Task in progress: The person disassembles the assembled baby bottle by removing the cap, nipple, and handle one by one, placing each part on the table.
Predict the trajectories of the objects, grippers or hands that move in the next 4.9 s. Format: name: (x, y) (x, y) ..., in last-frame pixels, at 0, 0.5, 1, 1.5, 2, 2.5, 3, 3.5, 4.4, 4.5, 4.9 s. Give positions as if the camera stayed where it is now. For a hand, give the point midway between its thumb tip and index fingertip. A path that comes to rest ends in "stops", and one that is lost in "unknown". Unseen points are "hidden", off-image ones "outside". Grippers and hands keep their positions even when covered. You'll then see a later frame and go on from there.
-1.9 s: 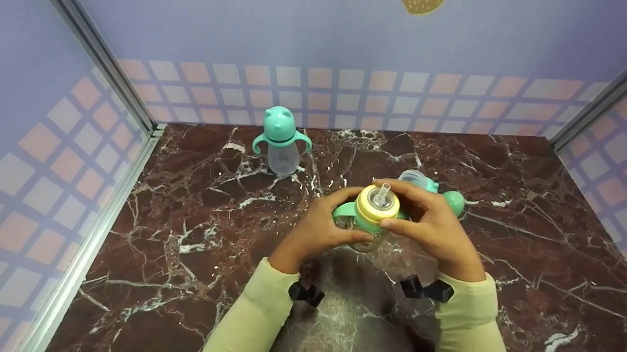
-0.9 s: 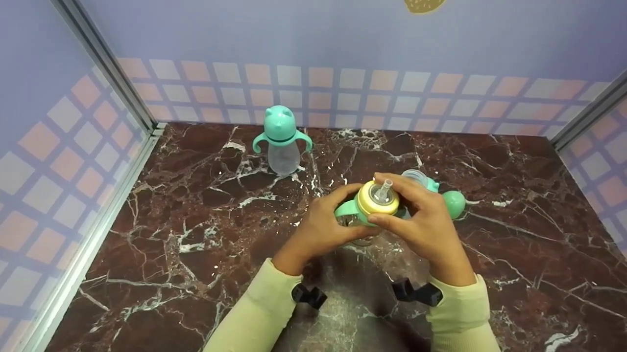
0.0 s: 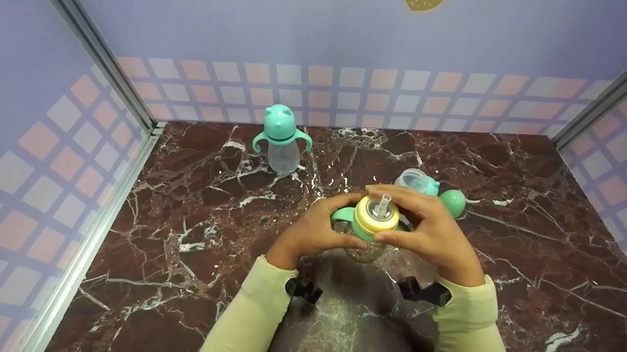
yellow collar with clear nipple: (377, 212) (378, 214) (374, 194) (375, 188) (375, 191) (375, 204) (375, 212) (374, 208) (368, 181) (368, 182) (371, 188)
clear bottle with green handles: (365, 238) (366, 240) (365, 217) (363, 209) (365, 213) (365, 230) (366, 240) (365, 235) (357, 203) (357, 204) (360, 210)
left hand: (367, 216) (367, 218) (366, 202) (366, 196) (367, 199) (366, 212) (365, 218) (364, 214) (361, 189) (361, 190) (363, 197)
right hand: (370, 213) (371, 216) (377, 194) (375, 188) (374, 190) (373, 202) (374, 210) (379, 203) (372, 184) (372, 185) (376, 190)

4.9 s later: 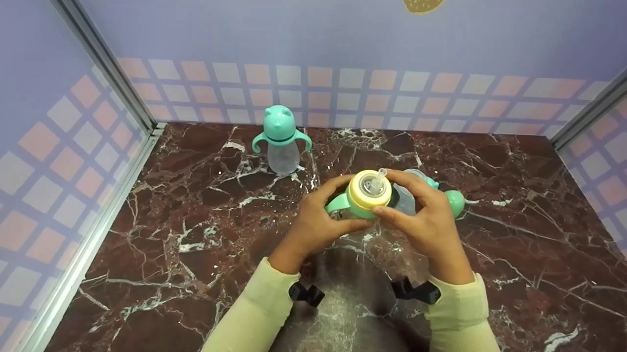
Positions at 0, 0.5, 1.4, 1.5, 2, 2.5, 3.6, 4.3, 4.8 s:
yellow collar with clear nipple: (370, 188) (377, 224) (372, 203) (370, 195) (367, 182) (370, 187) (377, 197) (373, 189) (375, 192)
clear bottle with green handles: (360, 210) (367, 251) (366, 232) (366, 221) (360, 205) (362, 210) (368, 224) (364, 216) (362, 216)
left hand: (362, 198) (365, 230) (364, 213) (364, 205) (360, 192) (364, 197) (369, 207) (364, 200) (366, 201)
right hand: (375, 190) (382, 220) (392, 199) (395, 191) (376, 182) (372, 186) (385, 190) (379, 191) (373, 191)

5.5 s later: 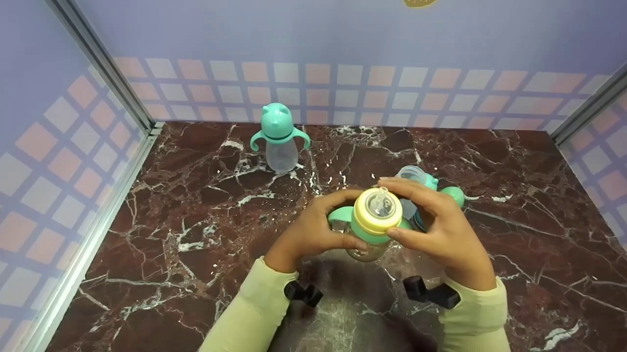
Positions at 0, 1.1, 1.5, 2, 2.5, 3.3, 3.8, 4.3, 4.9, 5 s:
yellow collar with clear nipple: (378, 208) (373, 190) (374, 192) (377, 199) (381, 212) (371, 187) (374, 186) (377, 189) (379, 198) (380, 198)
clear bottle with green handles: (367, 237) (360, 216) (359, 217) (365, 226) (369, 240) (361, 214) (360, 213) (360, 216) (366, 230) (366, 231)
left hand: (368, 216) (363, 201) (364, 202) (367, 209) (368, 218) (362, 199) (364, 198) (366, 200) (367, 209) (367, 211)
right hand: (382, 204) (370, 192) (370, 193) (374, 197) (380, 208) (383, 184) (375, 186) (373, 189) (378, 193) (378, 193)

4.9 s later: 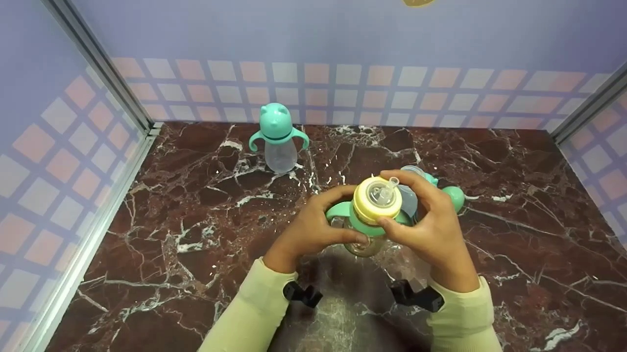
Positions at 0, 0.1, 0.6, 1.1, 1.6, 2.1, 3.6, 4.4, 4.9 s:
yellow collar with clear nipple: (378, 198) (379, 199) (387, 188) (385, 177) (364, 182) (358, 183) (351, 204) stops
clear bottle with green handles: (365, 231) (365, 232) (363, 224) (355, 209) (335, 195) (324, 187) stops
left hand: (366, 210) (366, 211) (362, 209) (350, 196) (332, 180) (320, 174) (318, 180) stops
right hand: (377, 194) (377, 194) (385, 184) (382, 174) (360, 177) (353, 179) (346, 198) (353, 195) (353, 195)

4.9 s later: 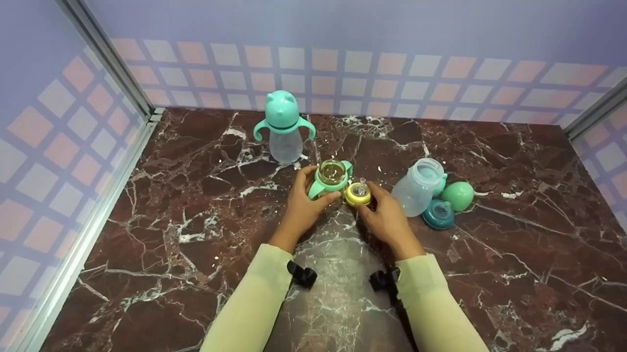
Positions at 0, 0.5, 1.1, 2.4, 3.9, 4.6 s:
left hand: (326, 175) (326, 175) (316, 167) (268, 129) (277, 119) (274, 125)

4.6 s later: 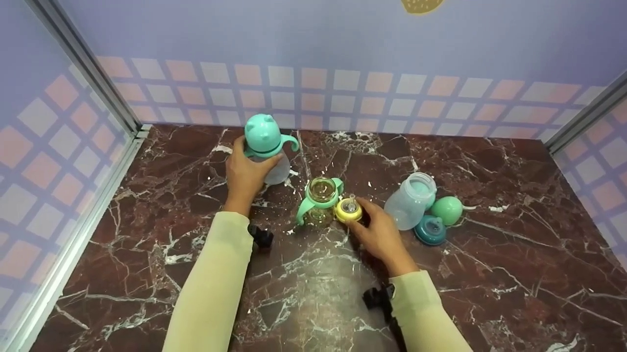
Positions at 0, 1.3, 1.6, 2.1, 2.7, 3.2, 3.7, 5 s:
bottle with teal animal cap and handles: (267, 151) (255, 171) (252, 176) (268, 182) (288, 192) (303, 201) (320, 211) (346, 229)
left hand: (264, 142) (251, 162) (248, 167) (263, 172) (283, 183) (299, 192) (317, 202) (343, 222)
right hand: (348, 205) (349, 203) (352, 198) (357, 189) (365, 183) (366, 183) (362, 186) (342, 205)

